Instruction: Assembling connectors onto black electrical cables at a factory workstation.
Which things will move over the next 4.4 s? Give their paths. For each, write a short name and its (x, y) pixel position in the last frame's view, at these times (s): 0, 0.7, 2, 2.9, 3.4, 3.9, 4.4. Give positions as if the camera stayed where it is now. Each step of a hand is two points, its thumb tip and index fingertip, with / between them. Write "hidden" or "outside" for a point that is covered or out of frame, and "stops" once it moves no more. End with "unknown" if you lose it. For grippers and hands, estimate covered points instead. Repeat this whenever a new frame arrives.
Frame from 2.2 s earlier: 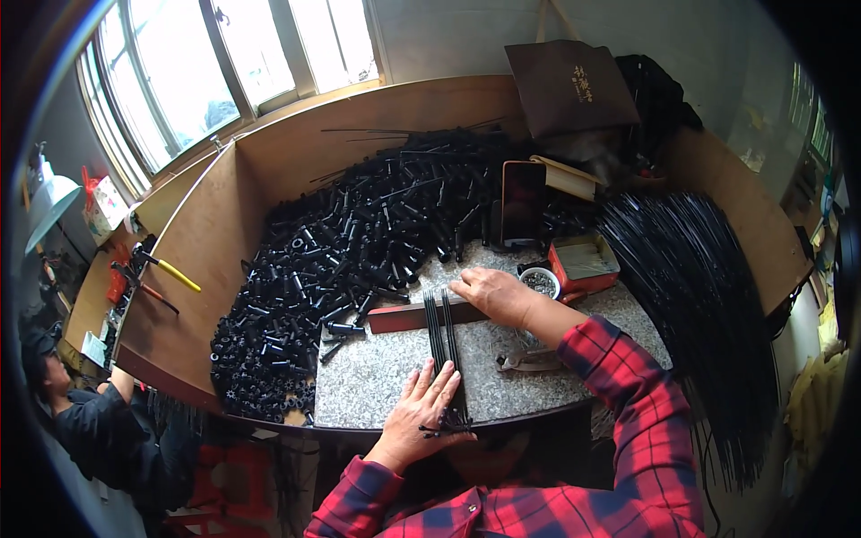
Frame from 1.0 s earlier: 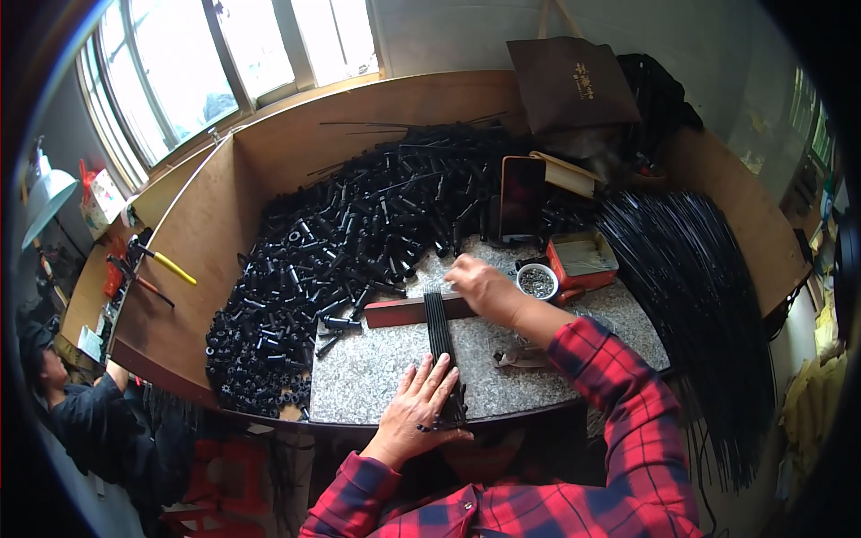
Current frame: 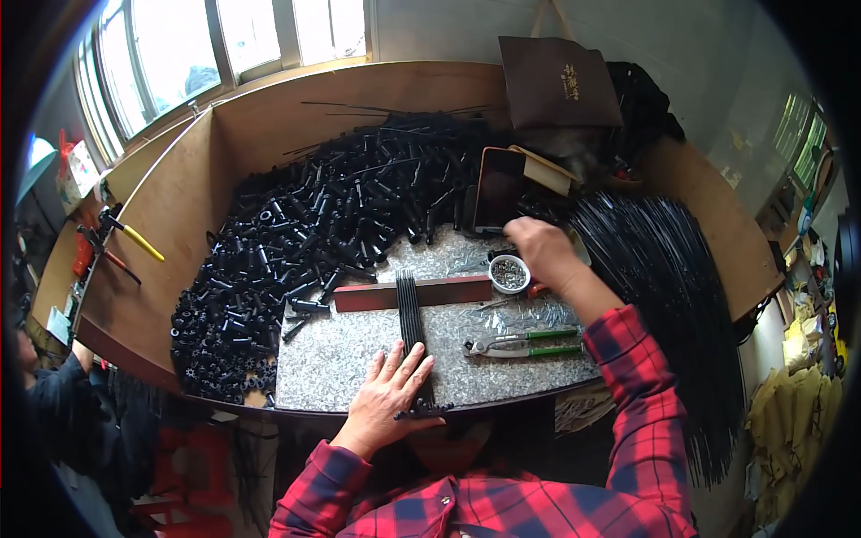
bundle of thin black rods: hidden hidden hidden (415, 338) (414, 340) (404, 363) (413, 360)
thin silver wire: hidden (426, 277) (407, 275) hidden hidden hidden hidden
right hand: (521, 240)/(514, 235) (446, 278)/(441, 274) (432, 275)/(425, 269) (548, 238)/(546, 238) (562, 250)/(564, 247) (538, 261)/(536, 259) (524, 382)/(496, 373)

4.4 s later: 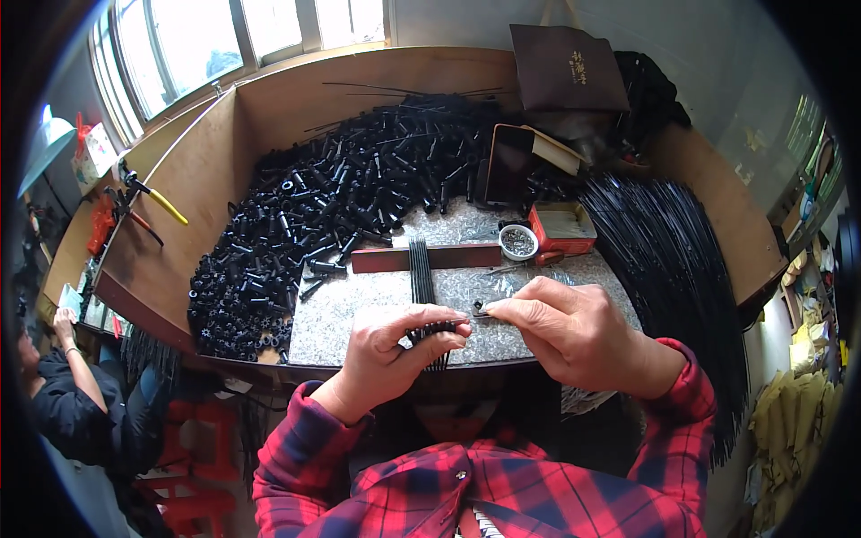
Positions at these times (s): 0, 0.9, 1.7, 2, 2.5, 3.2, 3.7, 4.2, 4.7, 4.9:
bundle of thin black rods: (424, 299) (429, 294) (434, 288) (436, 288) (437, 290) (435, 294) (429, 305) (470, 317) (449, 319) (369, 324)
thin silver wire: hidden hidden hidden hidden hidden (466, 338) (414, 360) (439, 382) (456, 396) (464, 394)
left hand: (447, 338)/(460, 315) (447, 334)/(461, 313) (446, 338)/(451, 312) (447, 336)/(454, 314) (461, 351)/(466, 328) (469, 381)/(470, 334) (481, 389)/(474, 346) (454, 371)/(453, 314) (466, 309)/(455, 316) (355, 296)/(366, 298)
right hand: (526, 320)/(499, 305) (527, 322)/(499, 304) (518, 325)/(495, 302) (517, 325)/(491, 301) (520, 321)/(502, 305) (508, 350)/(491, 326) (461, 370)/(443, 337) (511, 243)/(497, 211) unknown

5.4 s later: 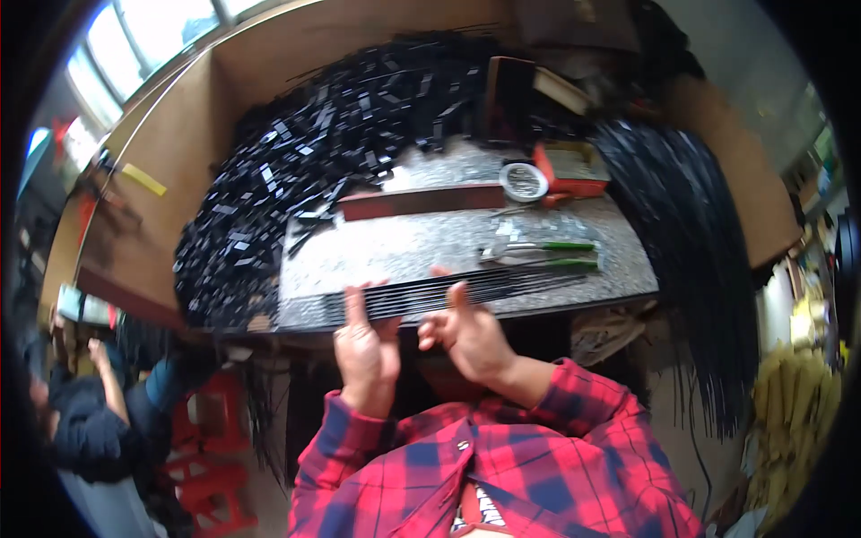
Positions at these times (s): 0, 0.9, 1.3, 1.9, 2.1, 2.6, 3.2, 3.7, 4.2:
bundle of thin black rods: (430, 295) (495, 289) (464, 330) (451, 297) (460, 322) (456, 321) (453, 331) (451, 326) (445, 333)
small black plastic connector: hidden hidden hidden hidden hidden hidden (393, 255) (400, 261) (408, 269)
left hand: (347, 288)/(368, 282) (363, 332)/(377, 326) (457, 281)/(458, 215) (515, 389)/(493, 260) (330, 261)/(319, 243) (270, 265)/(272, 260) (384, 240)/(391, 229) (393, 260)/(399, 236) (398, 270)/(406, 243)
right hand: (466, 282)/(429, 283) (465, 330)/(467, 327) (446, 370)/(445, 361) (457, 318)/(454, 312) (445, 300)/(447, 311) (448, 300)/(444, 312) (440, 308)/(442, 319) (441, 302)/(440, 315) (433, 308)/(432, 322)

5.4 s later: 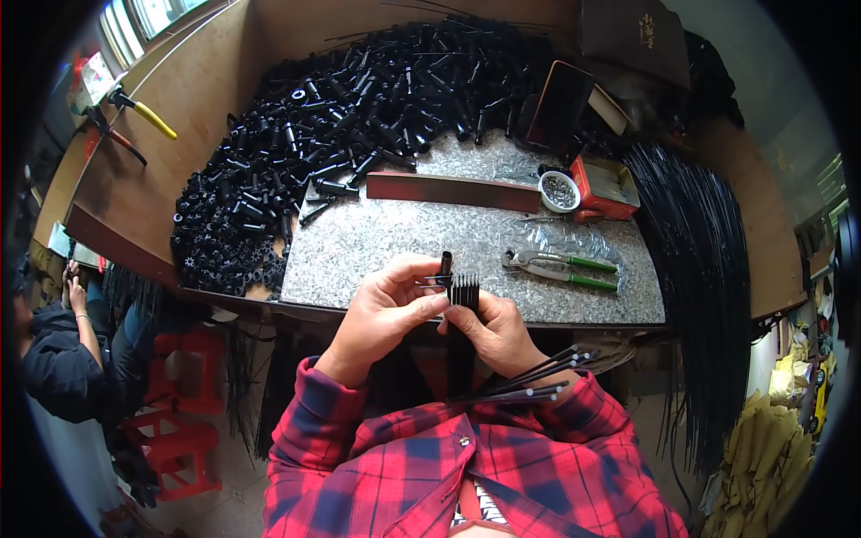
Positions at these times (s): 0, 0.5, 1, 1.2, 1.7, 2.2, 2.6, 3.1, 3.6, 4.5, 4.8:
small black plastic connector: (445, 270) (439, 278) (432, 277) (429, 277) (429, 282) (426, 280) (426, 278) (430, 283) (428, 281) (451, 277) (449, 271)
left hand: (440, 298)/(445, 267) (434, 299)/(444, 276) (429, 298)/(442, 283) (420, 291)/(441, 281) (415, 294)/(439, 279) (410, 290)/(439, 275) (413, 286)/(439, 272) (412, 293)/(442, 279) (414, 293)/(442, 275) (433, 289)/(463, 276) (432, 283)/(456, 276)

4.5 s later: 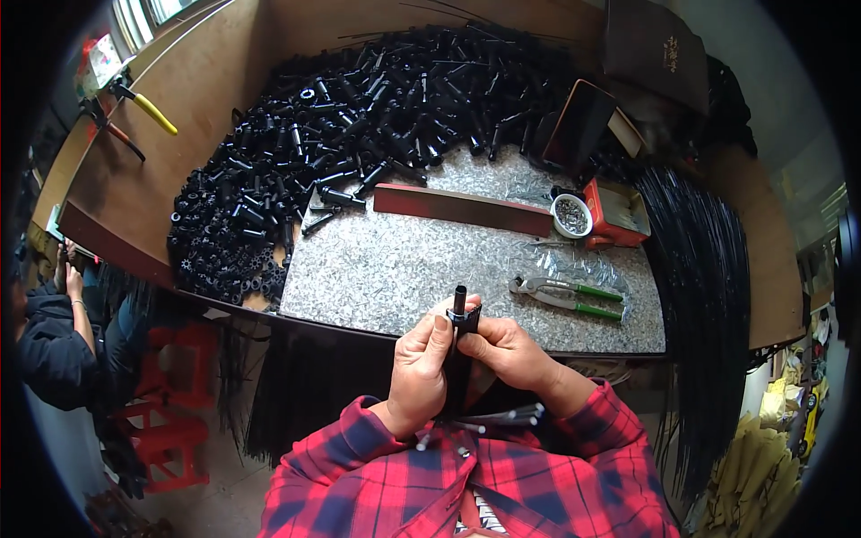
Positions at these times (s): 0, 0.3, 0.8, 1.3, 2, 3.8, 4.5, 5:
bundle of thin black rods: (459, 370) (458, 363) (448, 352) (451, 356) (467, 370) (456, 372) (441, 369) (431, 362)
small black plastic connector: (459, 304) (456, 297) (452, 286) (457, 291) (478, 308) hidden hidden hidden
long black plastic sleeve connector: hidden hidden hidden (434, 160) (479, 270) (452, 275) (422, 276) (410, 273)
left hand: (440, 317)/(471, 304) (439, 311)/(464, 303) (437, 297)/(470, 283) (444, 304)/(476, 288) (460, 318)/(493, 320) (442, 313)/(476, 319) (414, 313)/(442, 291) (404, 306)/(440, 283)
right hand: (458, 338)/(448, 348) (459, 340)/(447, 337) (440, 143)/(446, 129) (436, 166)/(433, 131) (479, 289)/(474, 233) (462, 330)/(466, 300) (450, 328)/(440, 345) (440, 326)/(421, 333)

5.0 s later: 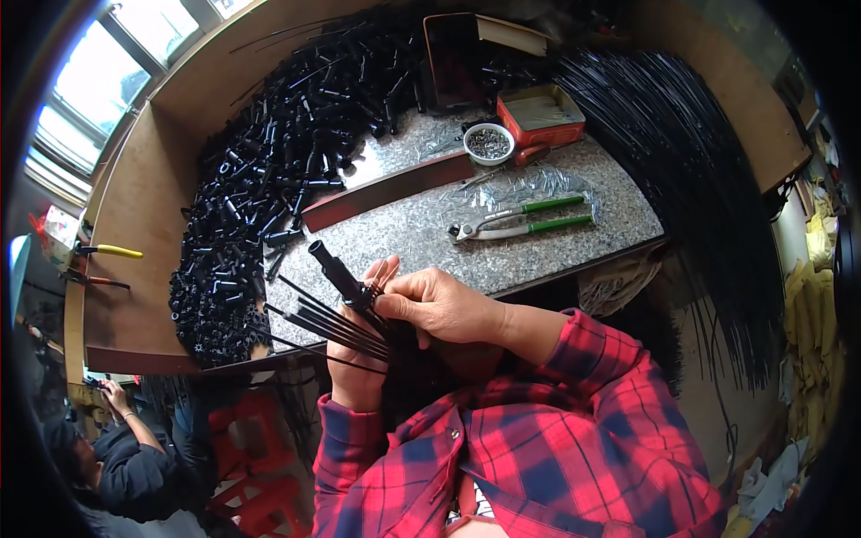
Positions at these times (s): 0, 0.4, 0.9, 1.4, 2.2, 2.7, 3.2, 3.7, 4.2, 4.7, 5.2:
bundle of thin black rods: (393, 342) (394, 338) (376, 342) (345, 332) (298, 346) (295, 352) (299, 342) (285, 347) (274, 357) (274, 360) (275, 365)
long black plastic sleeve connector: (338, 273) (337, 281) (323, 294) (298, 286) (275, 307) (287, 330) (282, 314) (270, 328) (260, 343) (265, 347) (272, 356)
thin silver wire: (381, 273) (381, 279) (365, 287) (331, 287) (316, 324) (322, 333) (315, 323) (310, 331) (296, 337) (284, 342) (291, 349)
left hand: (346, 302)/(376, 267) (346, 305)/(374, 268) (343, 315)/(363, 272) (297, 311)/(310, 275) (304, 329)/(293, 318) (310, 351)/(304, 324) (313, 337)/(291, 311) (302, 348)/(282, 323) (294, 338)/(253, 327) (299, 341)/(263, 322) (304, 342)/(277, 337)
right hand: (378, 307)/(373, 319) (382, 310)/(385, 320) (368, 322)/(386, 329) (344, 320)/(358, 317) (323, 338)/(338, 330) (328, 342)/(341, 335) (331, 342)/(336, 340) (321, 347)/(334, 347) (302, 341)/(317, 339) (311, 353)/(318, 349) (318, 352)/(328, 343)

